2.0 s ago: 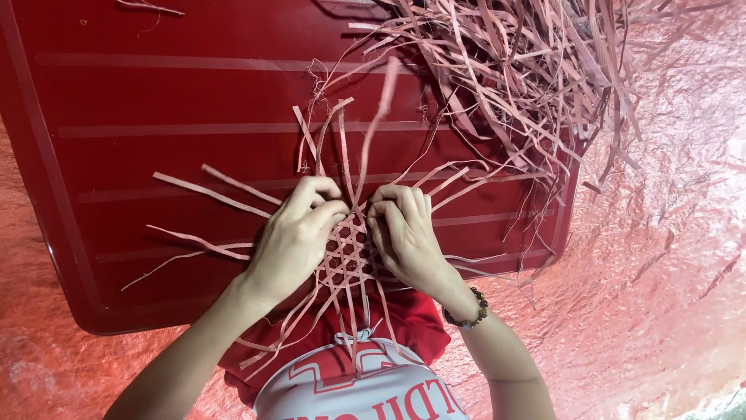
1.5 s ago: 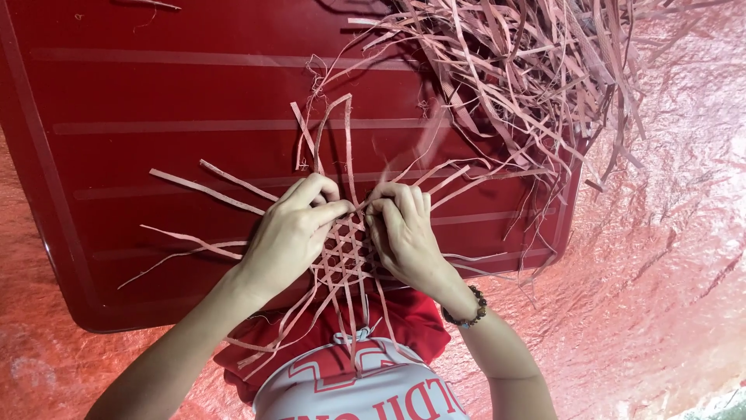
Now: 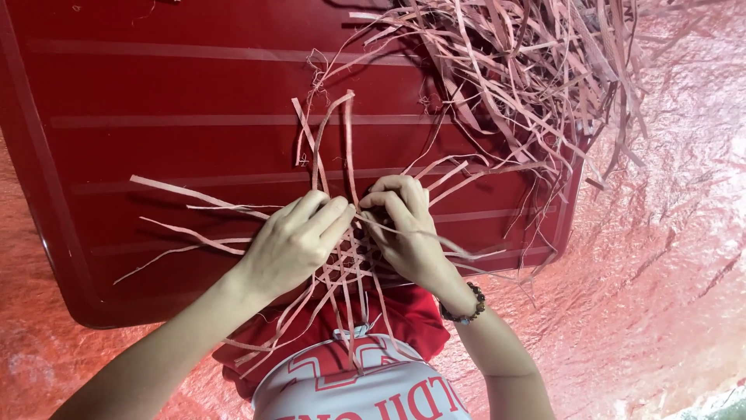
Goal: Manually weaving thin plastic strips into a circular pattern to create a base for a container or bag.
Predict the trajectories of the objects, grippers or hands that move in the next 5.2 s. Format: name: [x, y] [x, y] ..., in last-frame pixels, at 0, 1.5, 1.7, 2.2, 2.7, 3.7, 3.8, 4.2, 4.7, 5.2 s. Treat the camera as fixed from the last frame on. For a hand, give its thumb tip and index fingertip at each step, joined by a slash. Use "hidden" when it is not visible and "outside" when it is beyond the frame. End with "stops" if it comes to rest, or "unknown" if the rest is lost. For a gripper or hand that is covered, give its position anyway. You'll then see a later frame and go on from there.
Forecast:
pink woven strip lattice base: [346, 251] [349, 252] [347, 254] [347, 255] [338, 252] [334, 260] stops
left hand: [335, 213]/[343, 217] [347, 204]/[343, 210] [346, 210]/[343, 209] [339, 217]/[345, 215] [339, 213]/[339, 219] [341, 221]/[336, 225] stops
right hand: [365, 212]/[363, 206] [358, 211]/[366, 212] [358, 213]/[367, 215] [359, 218]/[365, 211] [324, 285]/[334, 269] [318, 286]/[325, 266] [319, 285]/[322, 267] [322, 271]/[309, 255] [355, 265]/[348, 238] [331, 295]/[351, 250]

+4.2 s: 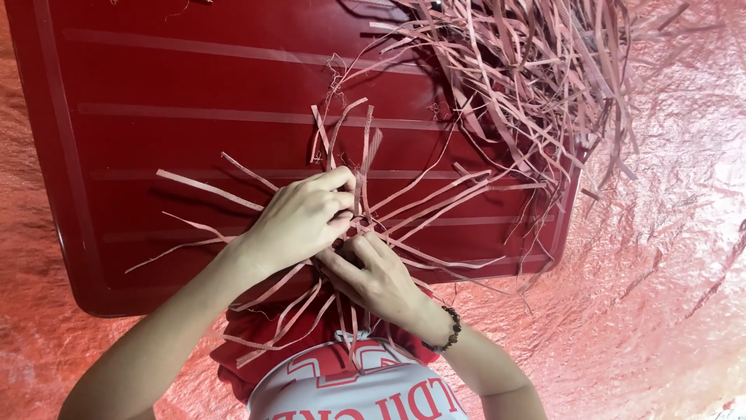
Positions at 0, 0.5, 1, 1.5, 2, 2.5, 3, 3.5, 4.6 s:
right hand: [329, 264]/[318, 248] [364, 259]/[359, 232] [338, 288]/[360, 243] [340, 279]/[359, 244] [342, 276]/[356, 246] [325, 281]/[357, 239] [324, 269]/[356, 240] [326, 264]/[353, 247] [386, 233]/[381, 223]

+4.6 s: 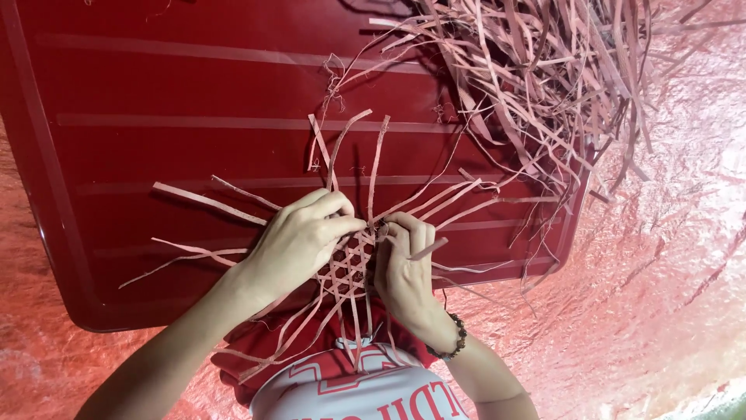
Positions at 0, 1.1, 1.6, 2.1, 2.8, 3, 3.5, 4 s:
left hand: [342, 225]/[356, 233] [340, 226]/[359, 230] [338, 232]/[349, 228] [341, 226]/[351, 226] [331, 230]/[354, 225] [320, 232]/[353, 221] [342, 252]/[344, 244] [360, 259]/[353, 227]
right hand: [389, 243]/[384, 234] [370, 231]/[376, 228] [371, 229]/[376, 229] [370, 229]/[373, 226] [373, 229]/[377, 228] stops

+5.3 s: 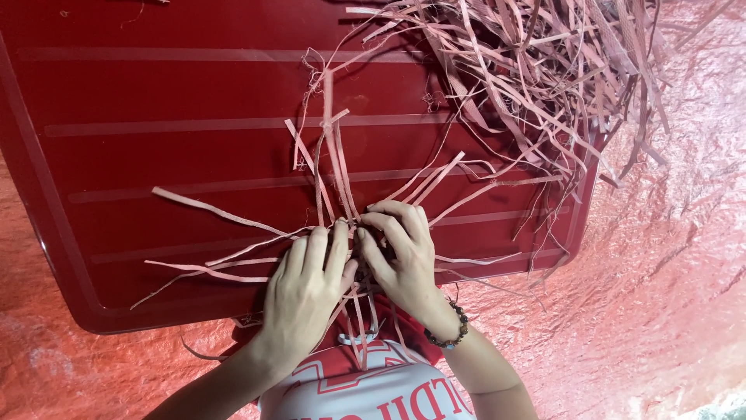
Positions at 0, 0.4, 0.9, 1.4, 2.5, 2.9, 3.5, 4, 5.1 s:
left hand: [351, 256]/[341, 224] [348, 258]/[339, 220] [336, 223]/[341, 215] [335, 224]/[339, 225] [338, 228]/[345, 228] [343, 225]/[346, 228] [349, 231]/[349, 234] [344, 223]/[337, 234] [344, 231]/[342, 234]
right hand: [365, 229]/[363, 218] [372, 229]/[362, 219] [374, 226]/[363, 219] [372, 230]/[360, 226] [377, 228]/[375, 226] [377, 223]/[376, 228] [371, 223]/[368, 227] [371, 224]/[367, 230] [366, 232]/[362, 220]

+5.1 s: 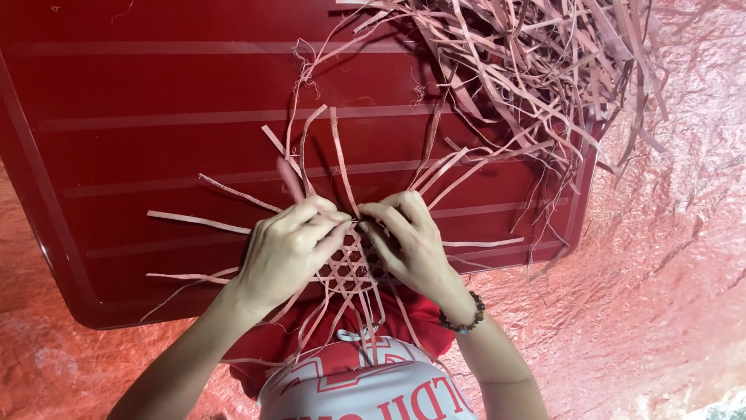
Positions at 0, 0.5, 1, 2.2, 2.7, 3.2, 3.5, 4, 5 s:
left hand: [342, 221]/[339, 224] [332, 225]/[341, 227] [332, 219]/[333, 219] [289, 227]/[316, 228] [288, 255]/[328, 226] [338, 231]/[349, 226] [335, 223]/[341, 220] [337, 217]/[342, 218] [340, 217]/[346, 218]
right hand: [363, 222]/[359, 210] [355, 222]/[355, 216] [353, 223]/[355, 219] [354, 218]/[362, 221] [362, 219]/[367, 222] [364, 220]/[365, 221] [373, 223]/[371, 220] [375, 222]/[372, 216] [377, 218]/[372, 222]

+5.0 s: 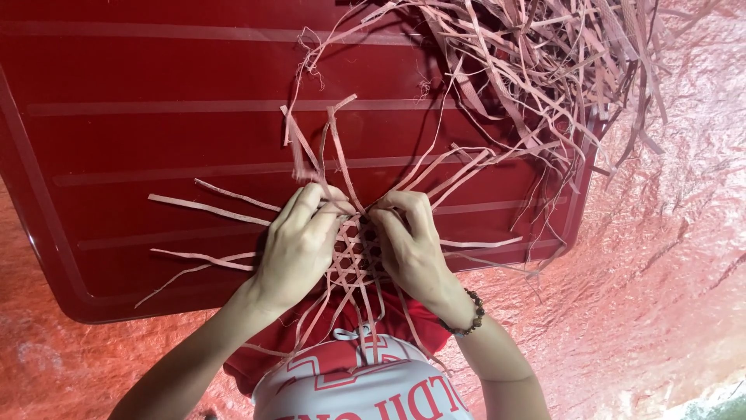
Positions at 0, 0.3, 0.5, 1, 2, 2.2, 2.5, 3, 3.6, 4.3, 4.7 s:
left hand: [343, 211]/[348, 212] [344, 217]/[343, 213] [348, 212]/[343, 213] [340, 233]/[345, 225] [338, 218]/[348, 220] [335, 215]/[346, 219] [333, 218]/[340, 225] [334, 220]/[345, 226] [341, 230]/[345, 229] [344, 210]/[339, 218] [348, 227]/[349, 231]
right hand: [380, 213]/[375, 217] [378, 221]/[369, 220] [381, 219]/[369, 215] [374, 216]/[368, 208] [373, 213]/[376, 212] [370, 213]/[371, 208] [372, 212]/[370, 205] [375, 219]/[367, 215] [356, 224]/[363, 219] stops

